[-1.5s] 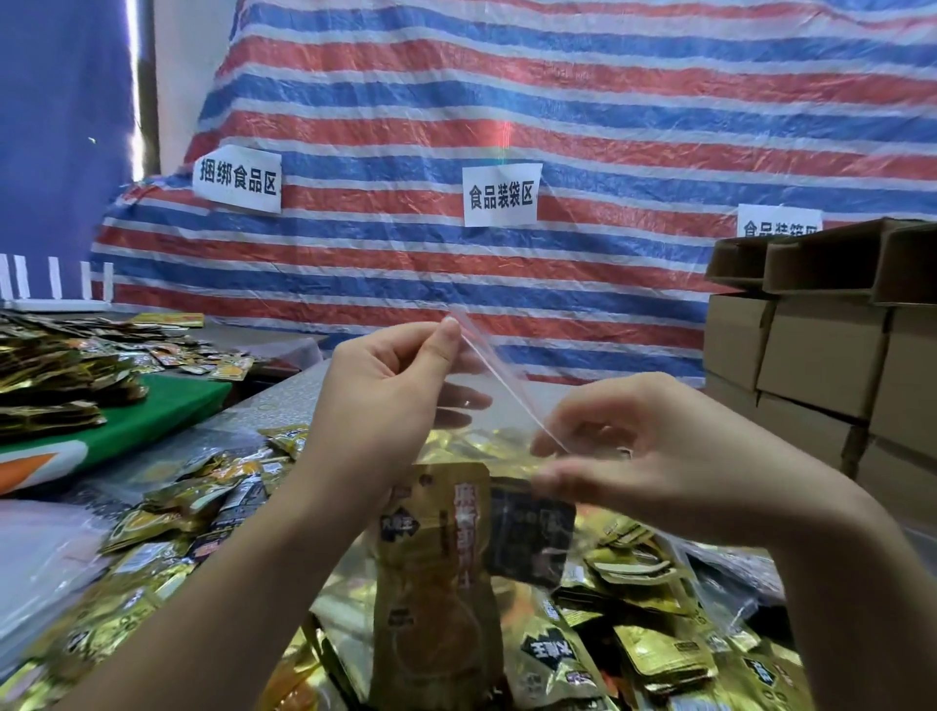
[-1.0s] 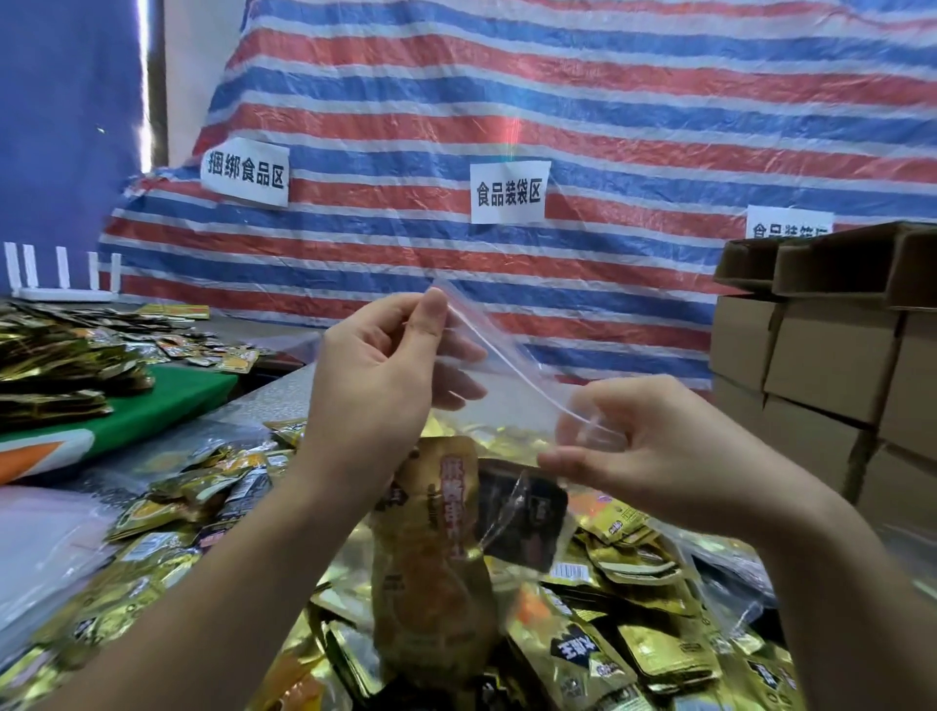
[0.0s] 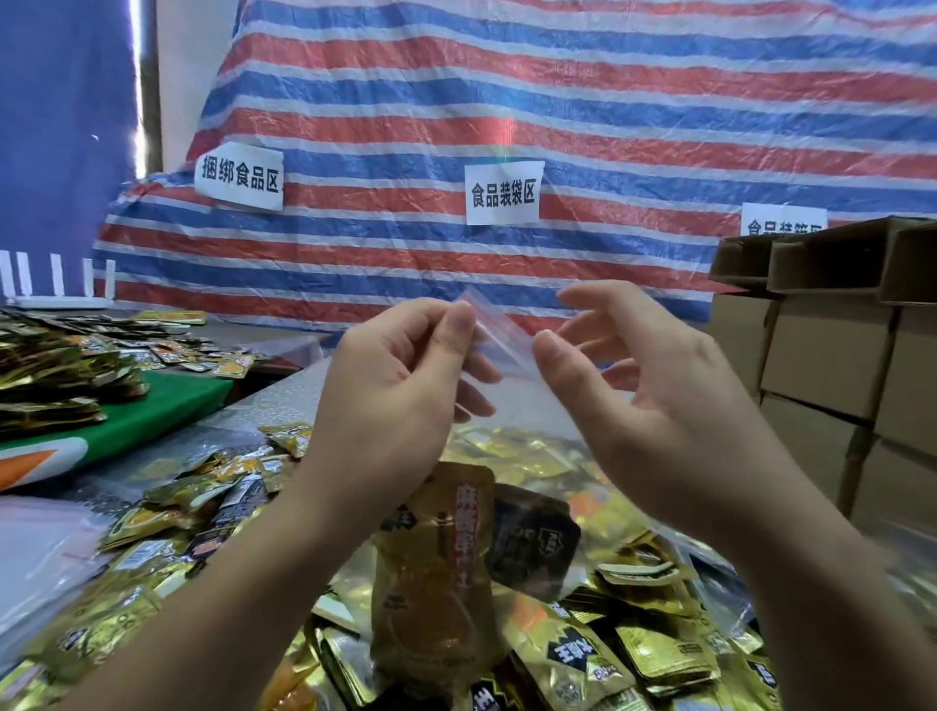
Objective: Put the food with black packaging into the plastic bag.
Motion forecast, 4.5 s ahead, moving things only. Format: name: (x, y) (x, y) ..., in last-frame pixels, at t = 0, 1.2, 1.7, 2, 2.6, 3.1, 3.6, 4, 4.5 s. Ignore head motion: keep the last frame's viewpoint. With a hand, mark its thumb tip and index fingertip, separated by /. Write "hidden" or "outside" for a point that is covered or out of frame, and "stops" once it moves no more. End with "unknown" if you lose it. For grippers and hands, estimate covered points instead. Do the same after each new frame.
clear zip bag with gold and black snacks: (476, 498) (493, 531) (489, 533) (476, 522) (436, 473) (420, 459) (423, 465) (432, 529) (699, 389)
black snack packet: (530, 542) (548, 610) (544, 614) (536, 597) (482, 523) (459, 502) (457, 512) (491, 601) (615, 437)
left hand: (466, 305)/(492, 339) (522, 344)/(533, 380) (528, 345)/(529, 398) (495, 329)/(499, 384) (390, 280)/(414, 324) (350, 257)/(380, 303) (378, 268)/(400, 315) (466, 308)/(471, 342) (528, 376)/(497, 297)
right hand: (553, 344)/(546, 289) (514, 365)/(517, 395) (513, 369)/(515, 398) (507, 373)/(513, 403) (527, 384)/(535, 413) (551, 388)/(563, 416) (558, 401)/(552, 427) (380, 511)/(399, 413) (654, 351)/(657, 375)

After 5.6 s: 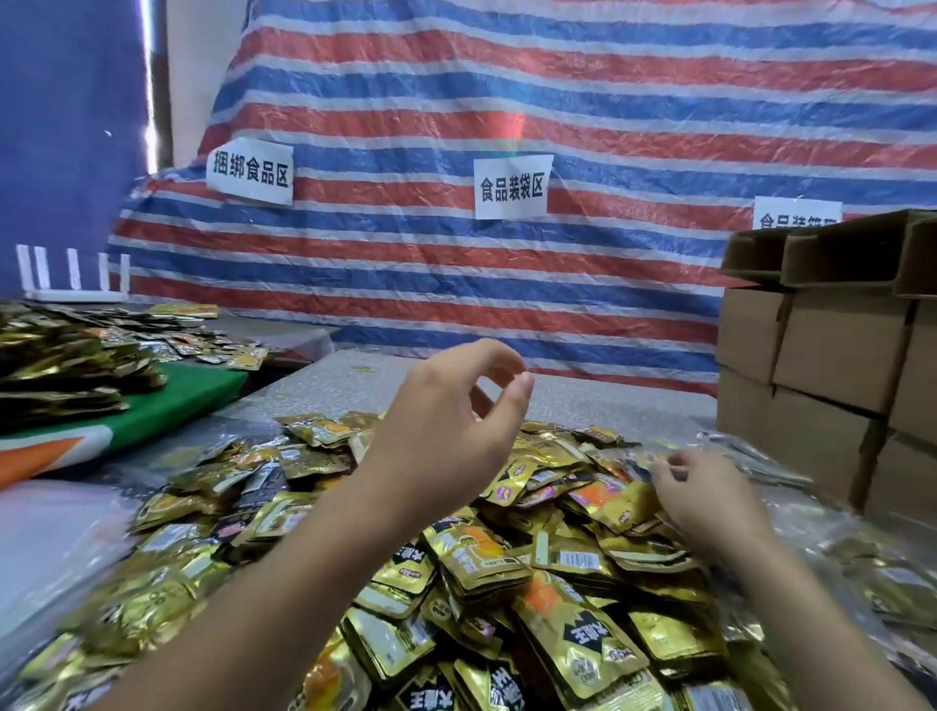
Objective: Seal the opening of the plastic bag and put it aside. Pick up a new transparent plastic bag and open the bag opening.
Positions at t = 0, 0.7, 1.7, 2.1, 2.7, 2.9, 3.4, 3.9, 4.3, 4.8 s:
clear zip bag: hidden hidden (236, 443) (565, 419) (569, 479) (571, 478) (587, 460) (586, 468) (588, 462) (557, 414)
left hand: (531, 374)/(535, 373) (323, 385)/(312, 406) (235, 388)/(238, 409) (524, 355)/(554, 374) (584, 434)/(602, 399) (608, 439)/(613, 406) (541, 395)/(536, 443) (532, 412)/(527, 453) (539, 419)/(528, 456) (465, 375)/(462, 412)
right hand: (655, 462)/(658, 471) (531, 397)/(504, 416) (514, 404)/(489, 435) (591, 361)/(540, 407) (584, 383)/(563, 419) (585, 412)/(580, 426) (540, 428)/(531, 449) (533, 434)/(529, 464) (538, 420)/(542, 464) (626, 398)/(660, 435)

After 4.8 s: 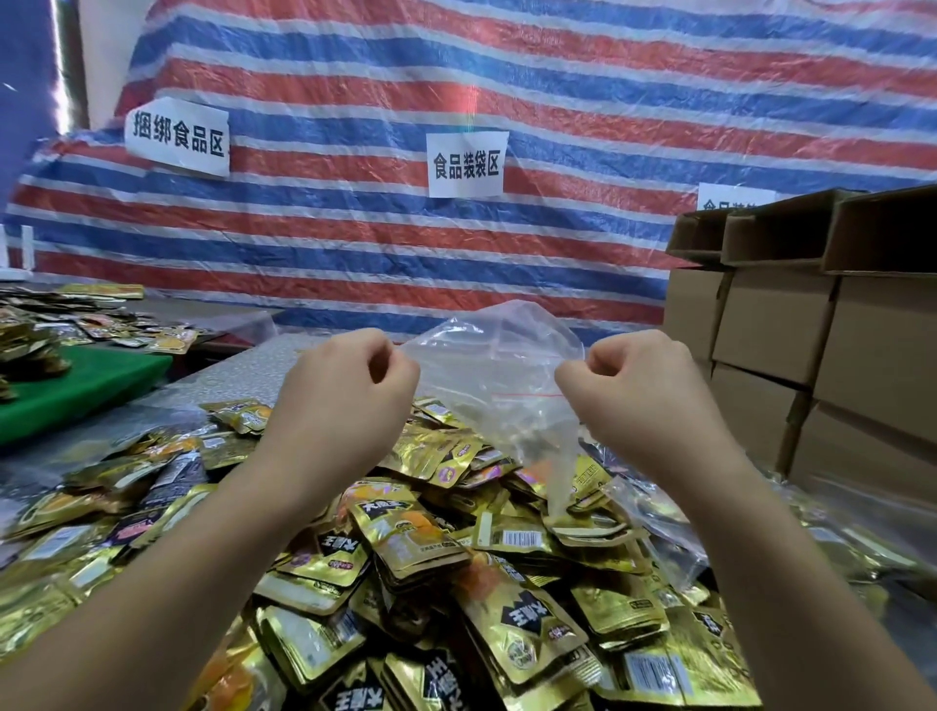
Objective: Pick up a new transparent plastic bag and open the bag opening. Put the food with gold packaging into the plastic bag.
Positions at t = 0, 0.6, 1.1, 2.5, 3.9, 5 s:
clear zip bag: (498, 388) (547, 443) (527, 423) (532, 393) (539, 586) (437, 485)
gold snack packet bundle: (515, 616) (515, 616) (515, 616) (485, 500) (556, 437) (425, 620)
left hand: (399, 348)/(397, 389) (506, 378)/(510, 301) (450, 362)/(450, 403) (419, 326)/(418, 407) (508, 396)/(453, 434) (378, 275)/(346, 351)
right hand: (569, 370)/(603, 407) (560, 365)/(595, 407) (542, 330)/(537, 403) (457, 477)/(446, 482) (556, 435)/(535, 433) (601, 329)/(576, 331)

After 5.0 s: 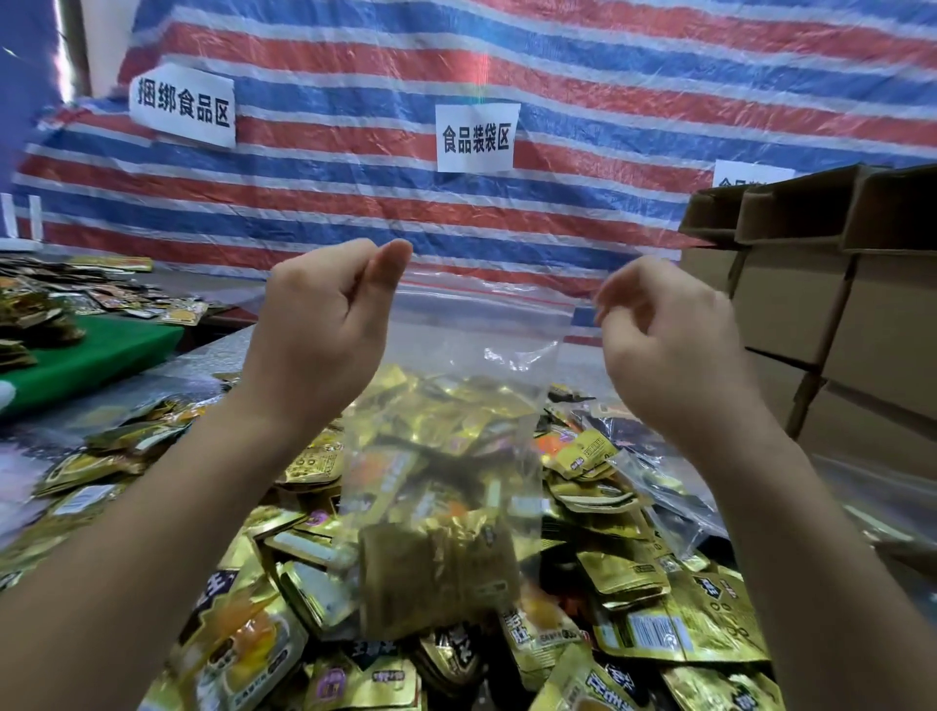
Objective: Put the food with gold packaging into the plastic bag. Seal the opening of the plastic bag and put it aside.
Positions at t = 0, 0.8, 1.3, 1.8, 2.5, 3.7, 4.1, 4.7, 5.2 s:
clear zip bag: (451, 447) (444, 476) (444, 468) (462, 511) (468, 537) (475, 521) (470, 463) (504, 470) (511, 470)
gold snack packet bundle: (439, 572) (438, 590) (444, 588) (449, 616) (461, 624) (467, 630) (469, 610) (511, 609) (518, 612)
gold snack packet bundle with orange picture: hidden hidden (551, 470) (606, 371) (589, 302) (534, 428) (467, 522) (504, 546) (510, 549)
left hand: (397, 239)/(363, 316) (403, 263)/(373, 341) (393, 253)/(365, 339) (451, 317)/(400, 374) (469, 359)/(460, 394) (482, 344)/(496, 342) (434, 273)/(445, 269) (475, 300)/(484, 336) (493, 334)/(500, 349)
right hand: (615, 300)/(590, 301) (525, 556)/(501, 495) (529, 426)/(515, 445) (637, 339)/(606, 335) (669, 253)/(640, 266) (502, 351)/(508, 391) (498, 360)/(507, 286) (537, 306)/(543, 298) (511, 339)/(517, 354)

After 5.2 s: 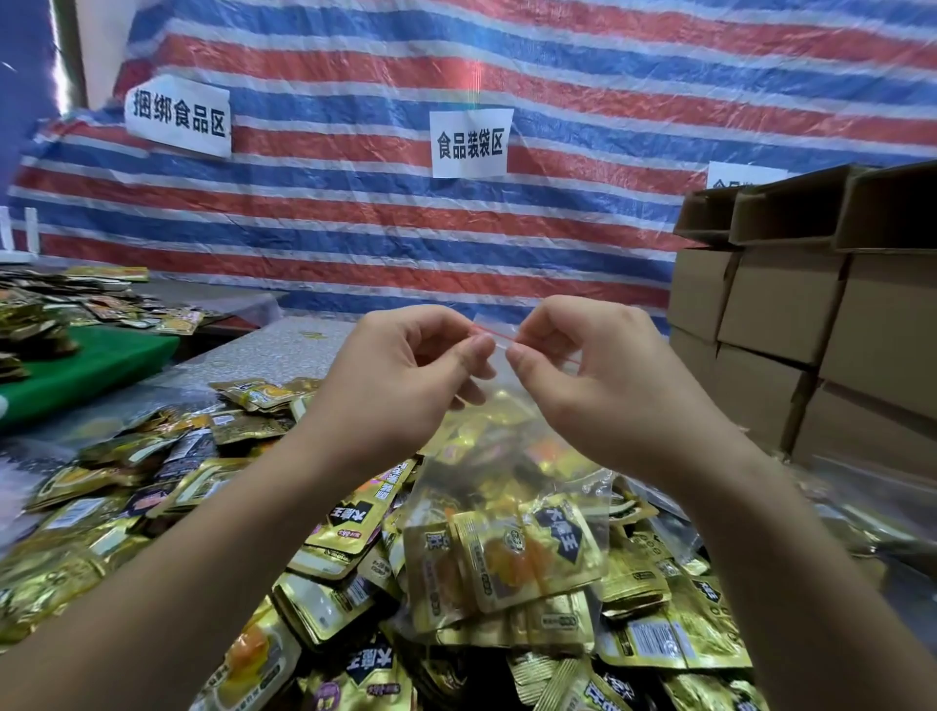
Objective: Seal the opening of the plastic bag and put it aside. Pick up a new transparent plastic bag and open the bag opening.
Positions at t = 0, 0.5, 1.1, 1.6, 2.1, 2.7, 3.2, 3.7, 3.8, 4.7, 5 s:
clear zip bag: (505, 476) (502, 483) (498, 484) (490, 477) (459, 449) (459, 449) (414, 525) (492, 481) (550, 395) (739, 466) (739, 466)
gold snack packet bundle: (512, 622) (514, 624) (515, 625) (501, 633) (452, 602) (449, 607) (432, 648) (501, 563) (534, 450) hidden hidden
gold snack packet bundle with orange picture: (505, 557) (504, 559) (502, 558) (486, 571) (436, 543) (436, 547) (390, 592) (482, 511) (539, 405) (684, 428) (684, 428)
left hand: (485, 339)/(492, 355) (490, 346)/(501, 360) (491, 340)/(505, 362) (425, 299)/(443, 329) (371, 267)/(393, 292) (372, 274)/(397, 295) (424, 337)/(412, 391) (401, 305)/(404, 338) (399, 299)/(405, 328) (428, 352)/(424, 387) (275, 345)/(271, 371)
right hand: (503, 345)/(509, 360) (498, 348)/(500, 364) (499, 345)/(494, 361) (532, 336)/(539, 360) (564, 333)/(568, 348) (574, 330)/(569, 326) (399, 570)/(418, 385) (479, 443)/(498, 465) (562, 356)/(559, 377) (498, 375)/(492, 403) (495, 356)/(481, 385)

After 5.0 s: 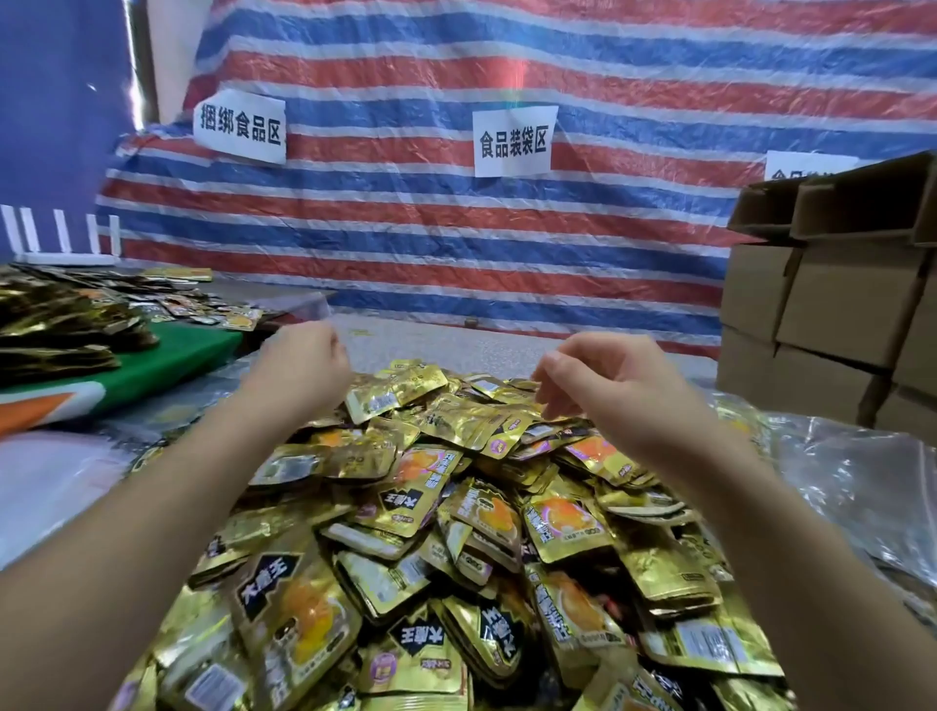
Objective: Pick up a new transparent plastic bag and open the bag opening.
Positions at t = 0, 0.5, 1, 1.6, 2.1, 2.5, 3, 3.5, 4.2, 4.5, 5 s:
empty clear zip bag: hidden outside (206, 411) (574, 401) (553, 403) (546, 428) (544, 435) (541, 392) (580, 359) (559, 352) (525, 311)
left hand: (334, 341)/(329, 365) (126, 475)/(118, 468) (198, 356)/(192, 382) (572, 370)/(584, 369) (548, 365)/(542, 407) (548, 364)/(530, 401) (534, 367)/(540, 408) (500, 350)/(491, 383) (618, 426)/(559, 424) (482, 342)/(483, 358) (402, 333)/(423, 339)
right hand: (543, 353)/(530, 382) (539, 351)/(524, 384) (535, 355)/(523, 389) (596, 335)/(574, 390) (544, 375)/(543, 400) (538, 388)/(534, 422) (539, 395)/(533, 419) (574, 375)/(567, 403) (610, 351)/(603, 377) (614, 331)/(590, 378) (518, 433)/(502, 419)

